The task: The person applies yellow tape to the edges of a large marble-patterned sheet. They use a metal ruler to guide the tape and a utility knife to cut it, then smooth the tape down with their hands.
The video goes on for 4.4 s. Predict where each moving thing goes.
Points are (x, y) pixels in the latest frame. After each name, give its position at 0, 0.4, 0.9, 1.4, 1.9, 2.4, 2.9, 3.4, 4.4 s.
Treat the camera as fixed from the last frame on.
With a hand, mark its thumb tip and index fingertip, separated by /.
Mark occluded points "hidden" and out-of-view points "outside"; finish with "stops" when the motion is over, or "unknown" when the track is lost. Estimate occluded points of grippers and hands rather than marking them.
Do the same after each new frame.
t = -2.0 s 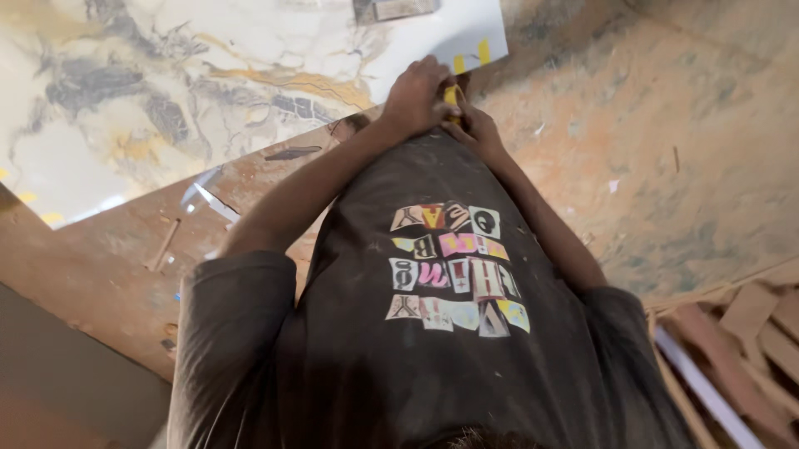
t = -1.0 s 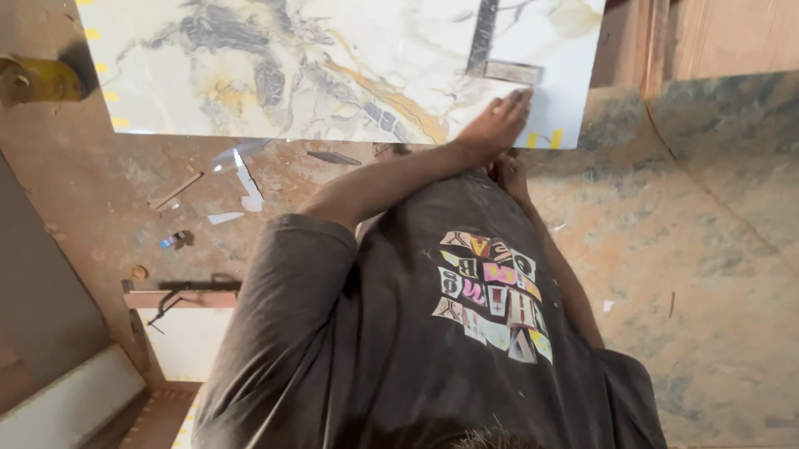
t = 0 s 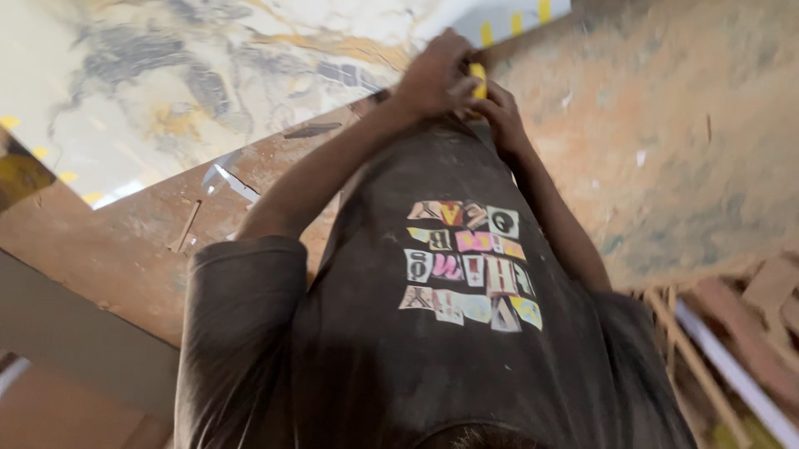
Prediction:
yellow tape roll: (477, 87) (456, 81) (444, 83) (450, 92) (433, 105) (411, 102) (415, 99) (431, 110) (383, 115)
left hand: (472, 84)/(470, 61) (457, 56)/(446, 46) (454, 35)/outside (452, 39)/(454, 7) (427, 90)/(413, 60) (417, 50)/(407, 26) (401, 43)/(417, 3) (430, 46)/(452, 21) (376, 66)/(363, 27)
right hand: (473, 102)/(467, 95) (458, 81)/(456, 103) (457, 63)/(451, 87) (449, 67)/(450, 83) (422, 112)/(422, 110) (419, 79)/(416, 105) (420, 82)/(420, 106) (427, 99)/(429, 107) (378, 110)/(386, 118)

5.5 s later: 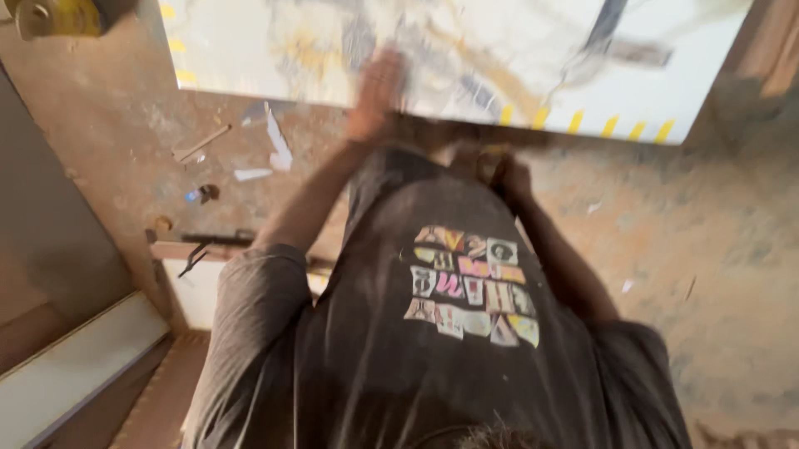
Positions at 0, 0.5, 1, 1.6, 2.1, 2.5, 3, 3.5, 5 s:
yellow tape roll: (494, 166) (435, 148) (457, 140) (458, 144) (454, 141) (458, 138) (467, 153) (438, 141) (439, 143)
left hand: (382, 104)/(396, 63) (326, 143)/(322, 129) (461, 115)/(462, 94) (475, 121)/(470, 109) (487, 92)/(501, 57) (484, 105)/(505, 67) (490, 114)/(509, 83) (444, 122)/(445, 112) (449, 113)/(459, 82)
right hand: (492, 160)/(497, 163) (422, 158)/(426, 157) (449, 147)/(441, 154) (470, 142)/(450, 157) (472, 127)/(459, 145) (473, 126)/(459, 142) (465, 147)/(464, 161) (435, 147)/(427, 142) (433, 143)/(429, 148)

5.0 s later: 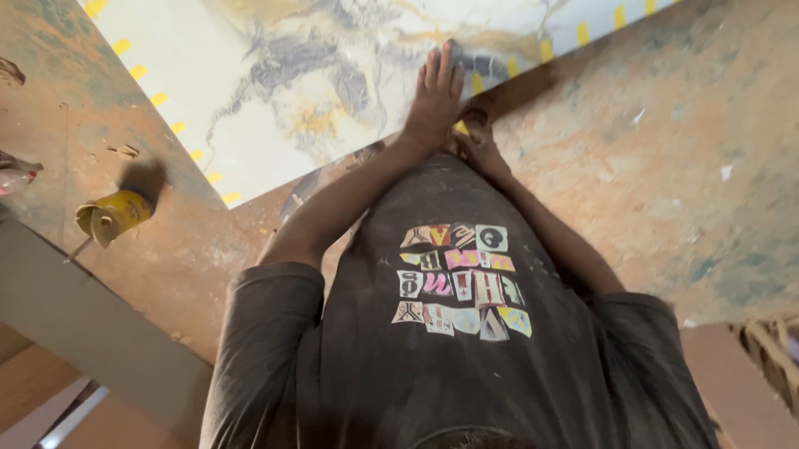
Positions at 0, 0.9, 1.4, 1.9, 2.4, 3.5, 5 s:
yellow tape roll: (461, 132) (428, 143) (431, 140) (439, 145) (409, 151) (423, 143) (398, 151)
left hand: (457, 98)/(452, 65) (424, 90)/(405, 53) (429, 98)/(429, 66) (425, 111)/(433, 75) (404, 129)/(398, 121) (413, 110)/(414, 78) (383, 121)/(370, 83)
right hand: (456, 135)/(454, 142) (436, 126)/(430, 147) (434, 133)/(439, 141) (439, 142)/(442, 150) (407, 148)/(405, 162) (414, 130)/(421, 139) (392, 146)/(396, 154)

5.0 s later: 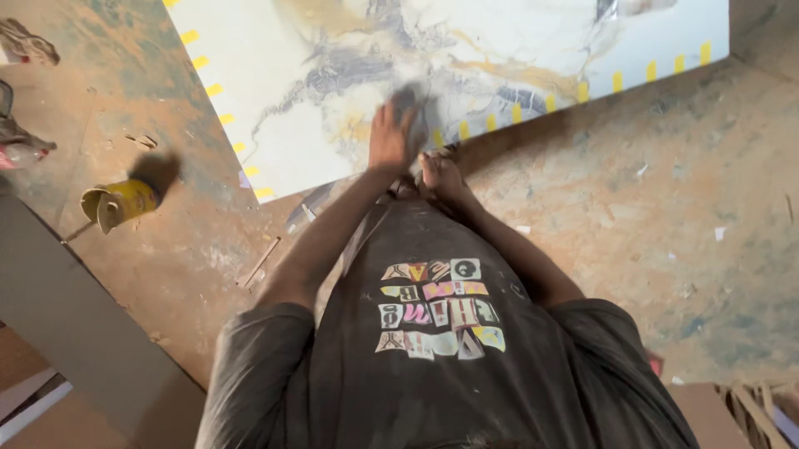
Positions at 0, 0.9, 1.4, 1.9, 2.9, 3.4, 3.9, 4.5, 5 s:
yellow tape roll: (426, 175) (425, 183) (388, 188) (392, 183) (395, 204) (366, 191) (372, 194) (393, 200) (328, 213)
left hand: (423, 142)/(417, 106) (413, 178)/(406, 144) (387, 166)/(381, 158) (390, 152)/(380, 126) (386, 194)/(378, 168) (364, 171)/(353, 164) (373, 178)/(359, 141) (385, 161)/(392, 140) (335, 205)/(325, 196)
right hand: (421, 169)/(423, 177) (419, 188)/(420, 188) (389, 185)/(391, 209) (396, 174)/(398, 187) (385, 214)/(388, 203) (369, 187)/(369, 207) (374, 181)/(372, 200) (388, 184)/(389, 197) (322, 226)/(320, 223)

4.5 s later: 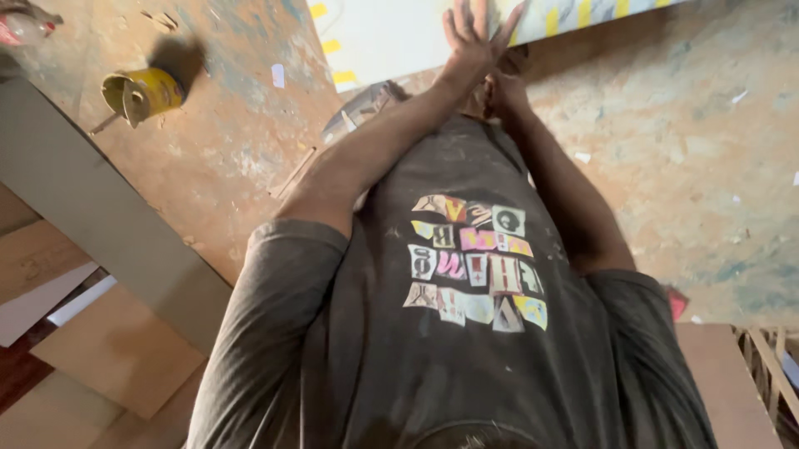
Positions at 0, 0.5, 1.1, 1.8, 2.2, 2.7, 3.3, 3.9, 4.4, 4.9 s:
yellow tape roll: (488, 90) (430, 95) (435, 85) (441, 91) (436, 95) (389, 97) (402, 90) (414, 113) (359, 116) (373, 96)
left hand: (491, 34)/outside (439, 85)/(426, 72) (446, 45)/(440, 17) (450, 41)/(461, 3) (437, 63)/(452, 16) (387, 74)/(379, 66) (405, 48)/(391, 11) (421, 52)/(426, 17) (359, 93)/(351, 82) (358, 43)/(343, 10)
right hand: (485, 68)/(484, 86) (422, 112)/(419, 108) (440, 69)/(433, 95) (447, 76)/(442, 92) (434, 92)/(435, 110) (397, 102)/(397, 121) (407, 79)/(408, 107) (406, 95)/(410, 103) (354, 123)/(355, 132) (376, 88)/(373, 108)

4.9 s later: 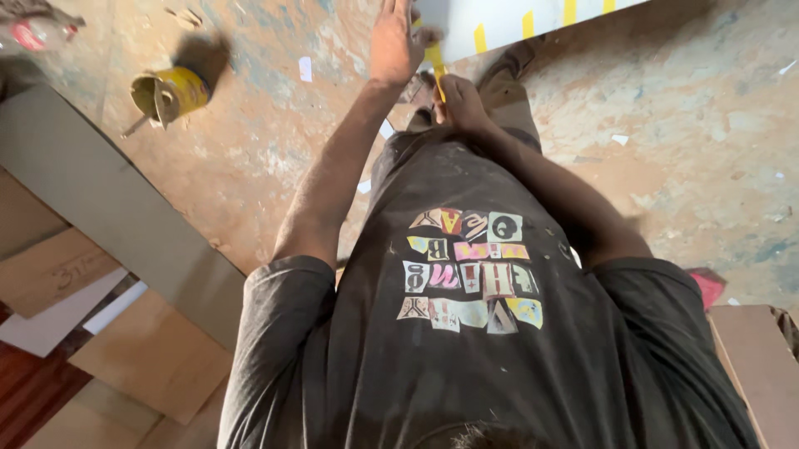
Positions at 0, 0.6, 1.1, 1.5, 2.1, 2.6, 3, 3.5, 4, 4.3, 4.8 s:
yellow tape roll: (439, 90) (442, 91) (552, 47) outside outside outside outside (606, 49) (780, 3) outside (695, 162)
large marble-patterned sheet: (487, 20) (487, 20) (487, 20) (487, 20) outside outside outside outside outside outside outside
left hand: (435, 33)/outside (436, 53)/(440, 14) (441, 59)/(437, 15) (461, 63)/(446, 14) (420, 11)/outside outside/(390, 0) outside outside outside outside/(386, 4) (332, 76)/(327, 93)
right hand: (443, 81)/(438, 102) (437, 79)/(443, 85) (551, 43)/(538, 63) outside outside outside outside (629, 29)/(639, 34) outside outside (723, 138)/(735, 131)

